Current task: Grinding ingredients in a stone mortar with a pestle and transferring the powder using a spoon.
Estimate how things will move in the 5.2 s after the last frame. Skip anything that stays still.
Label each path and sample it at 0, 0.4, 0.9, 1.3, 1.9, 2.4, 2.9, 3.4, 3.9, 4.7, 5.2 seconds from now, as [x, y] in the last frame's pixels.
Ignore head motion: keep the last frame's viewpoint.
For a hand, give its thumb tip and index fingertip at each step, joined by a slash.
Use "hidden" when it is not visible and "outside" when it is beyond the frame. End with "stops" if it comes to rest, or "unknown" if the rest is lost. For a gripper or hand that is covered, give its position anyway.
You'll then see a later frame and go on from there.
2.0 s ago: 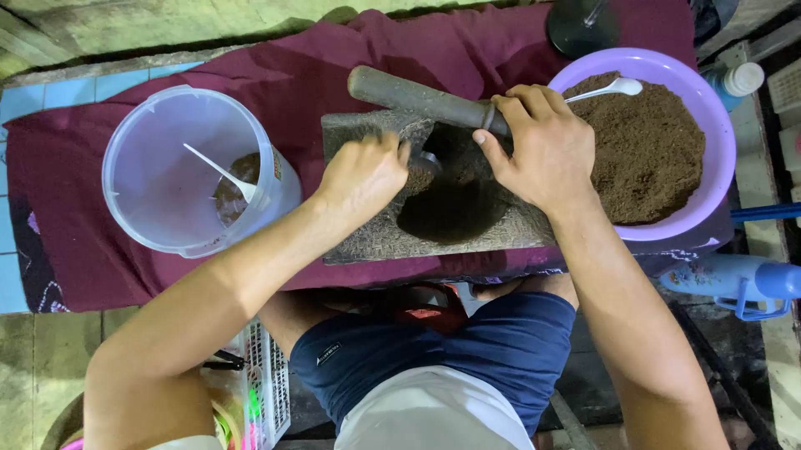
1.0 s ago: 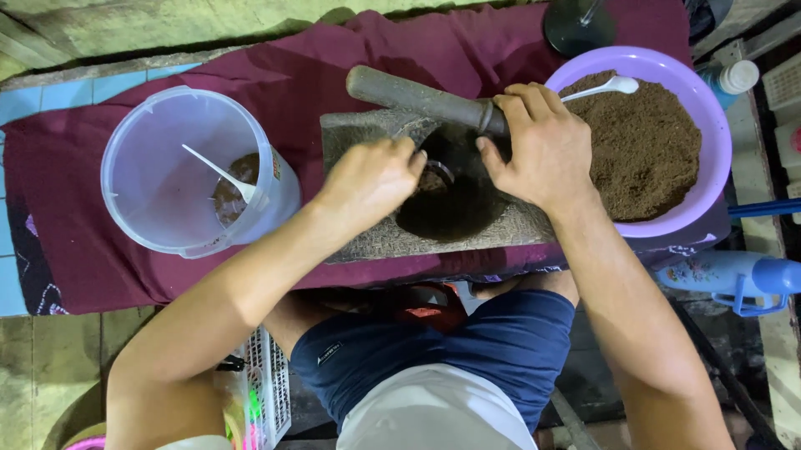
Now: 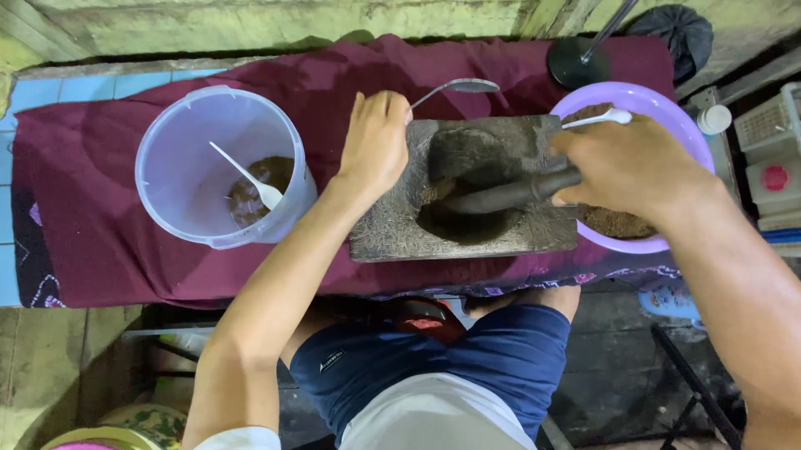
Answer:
dark gray pestle: [532, 189] [534, 191] [501, 184] [520, 176] [518, 180] [487, 188] [483, 193] [522, 184] [538, 184] [493, 201] [521, 191]
left hand: [390, 123]/[405, 119] [400, 121]/[405, 125] [394, 129]/[401, 115] [393, 132]/[403, 124] [381, 138]/[402, 130] [399, 130]/[404, 128] [398, 133]/[401, 132] [381, 139]/[401, 133] [403, 128]/[404, 129] stops
right hand: [562, 203]/[578, 173] [581, 170]/[603, 142] [554, 122]/[536, 164] [595, 125]/[590, 159] [607, 124]/[582, 172] [527, 139]/[518, 181] [521, 147]/[513, 189] [564, 145]/[573, 149] [603, 132]/[601, 186] [511, 158]/[512, 202] [590, 148]/[591, 188]

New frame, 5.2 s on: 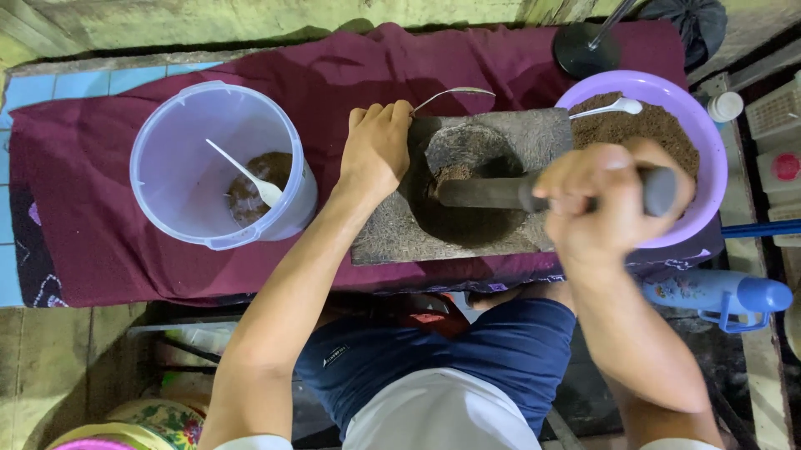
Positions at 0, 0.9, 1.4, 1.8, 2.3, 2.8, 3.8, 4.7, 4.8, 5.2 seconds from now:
dark gray pestle: [531, 194] [494, 192] [515, 189] [557, 186] [539, 186] [509, 191] [507, 190] [524, 187] [554, 183] [512, 197]
right hand: [605, 148]/[605, 190] [524, 147]/[523, 191] [559, 144]/[556, 189] [649, 152]/[631, 189] [612, 148]/[594, 183] [553, 143]/[548, 184] [528, 146]/[541, 186] [581, 145]/[597, 154] [642, 150]/[631, 183] [542, 151]/[544, 194]

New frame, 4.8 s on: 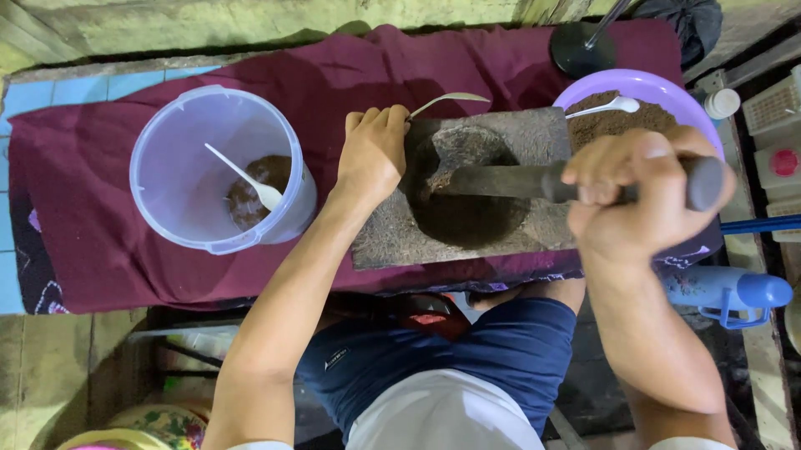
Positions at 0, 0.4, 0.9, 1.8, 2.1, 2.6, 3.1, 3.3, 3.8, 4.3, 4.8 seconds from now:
dark gray pestle: [553, 183] [511, 197] [498, 190] [518, 198] [482, 204] [497, 200] [518, 193] [479, 196] [529, 182] [551, 186] [543, 190]
right hand: [640, 148]/[630, 181] [541, 150]/[544, 194] [523, 141]/[529, 181] [571, 154]/[575, 182] [489, 175]/[502, 214] [552, 166]/[529, 186] [590, 160]/[577, 204] [491, 159]/[497, 197] [574, 147]/[568, 164] [615, 137]/[614, 187] [583, 151]/[585, 195]

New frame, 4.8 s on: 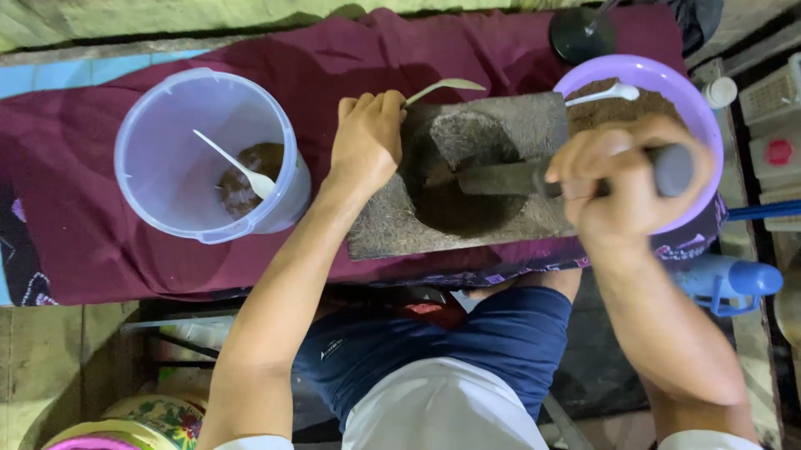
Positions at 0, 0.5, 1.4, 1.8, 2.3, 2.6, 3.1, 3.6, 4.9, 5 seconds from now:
dark gray pestle: [546, 176] [526, 186] [498, 200] [526, 192] [503, 185] [488, 171] [529, 174] [518, 185] [516, 184] [497, 187]
right hand: [587, 136]/[588, 181] [565, 145]/[557, 181] [515, 167]/[521, 190] [595, 162]/[588, 196] [540, 139]/[541, 179] [516, 124]/[520, 164] [611, 138]/[601, 178] [574, 147]/[568, 187] [592, 159]/[578, 193] [554, 161]/[558, 172]

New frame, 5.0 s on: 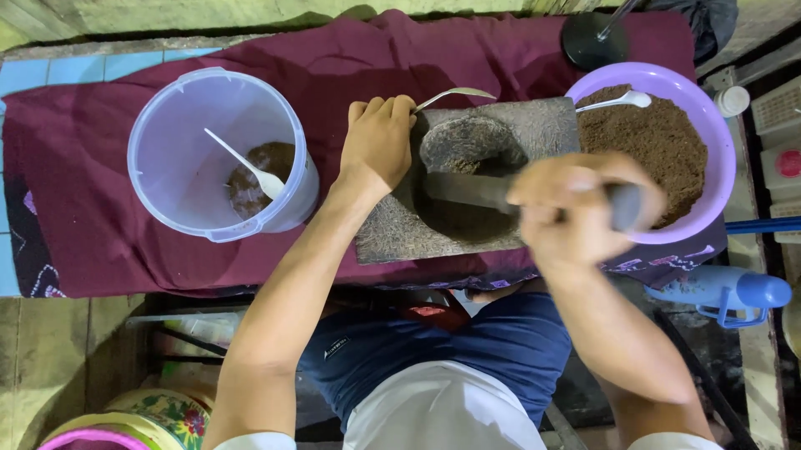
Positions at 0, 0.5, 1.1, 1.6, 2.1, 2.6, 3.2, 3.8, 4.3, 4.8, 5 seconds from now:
dark gray pestle: [511, 195] [562, 191] [555, 180] [528, 191] [509, 188] [506, 191] [517, 184] [516, 173] [579, 204] [544, 247] [530, 253]
metal spoon: [429, 101] [429, 102] [429, 103] [428, 103] [430, 102] [431, 102] [430, 103] [432, 105] [434, 117] stops
rectangular stone mortar: [472, 180] [472, 180] [472, 180] [472, 180] [472, 180] [472, 180] [472, 180] [471, 176] [476, 193] [476, 216] [475, 211]
left hand: [406, 116]/[408, 121] [411, 120]/[409, 114] [405, 118]/[408, 123] [413, 119]/[410, 114] [413, 118]/[411, 114] [413, 118]/[411, 112] [413, 118]/[411, 114] [415, 120]/[413, 115] [411, 135]/[414, 135] [409, 147]/[414, 146] [404, 147]/[415, 139]
right hand: [570, 171]/[573, 182] [650, 161]/[644, 204] [639, 149]/[631, 182] [574, 150]/[570, 180] [536, 146]/[539, 189] [519, 155]/[526, 194] [544, 139]/[549, 182] [538, 134]/[539, 175] [667, 197]/[659, 239] [593, 239]/[593, 267] [572, 244]/[578, 266]

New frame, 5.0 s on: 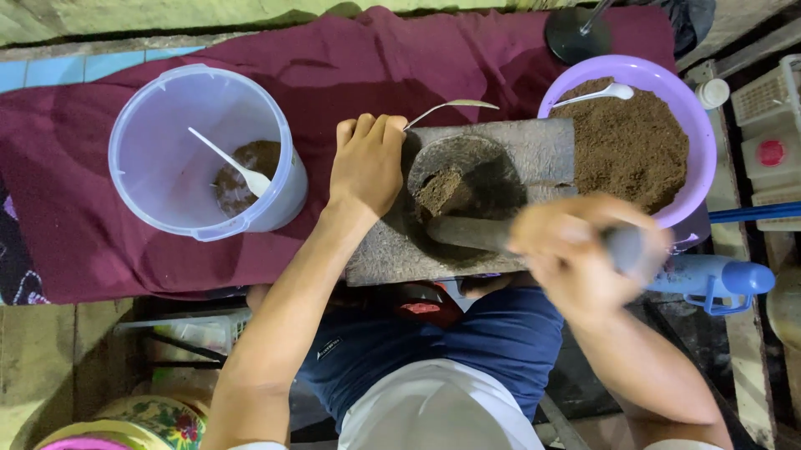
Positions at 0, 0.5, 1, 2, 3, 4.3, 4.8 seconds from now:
dark gray pestle: [516, 238] [523, 221] [513, 204] [485, 174] [536, 179] [557, 168] [526, 177]
metal spoon: [423, 115] [421, 112] [418, 103] [416, 93] stops
rectangular stone mortar: [462, 201] [459, 200] [459, 191] [458, 175] [456, 175] [462, 174] [457, 178]
left hand: [391, 140]/[401, 132] [400, 130]/[400, 127] [399, 121]/[400, 119] [399, 109]/[398, 105] [398, 112]/[397, 109] [397, 117]/[396, 113] [392, 113]/[396, 117]
right hand: [555, 226]/[563, 248] [583, 203]/[573, 240] [559, 172]/[556, 203] [496, 137]/[502, 172] [612, 138]/[613, 175] [629, 126]/[628, 165] [571, 139]/[557, 166]

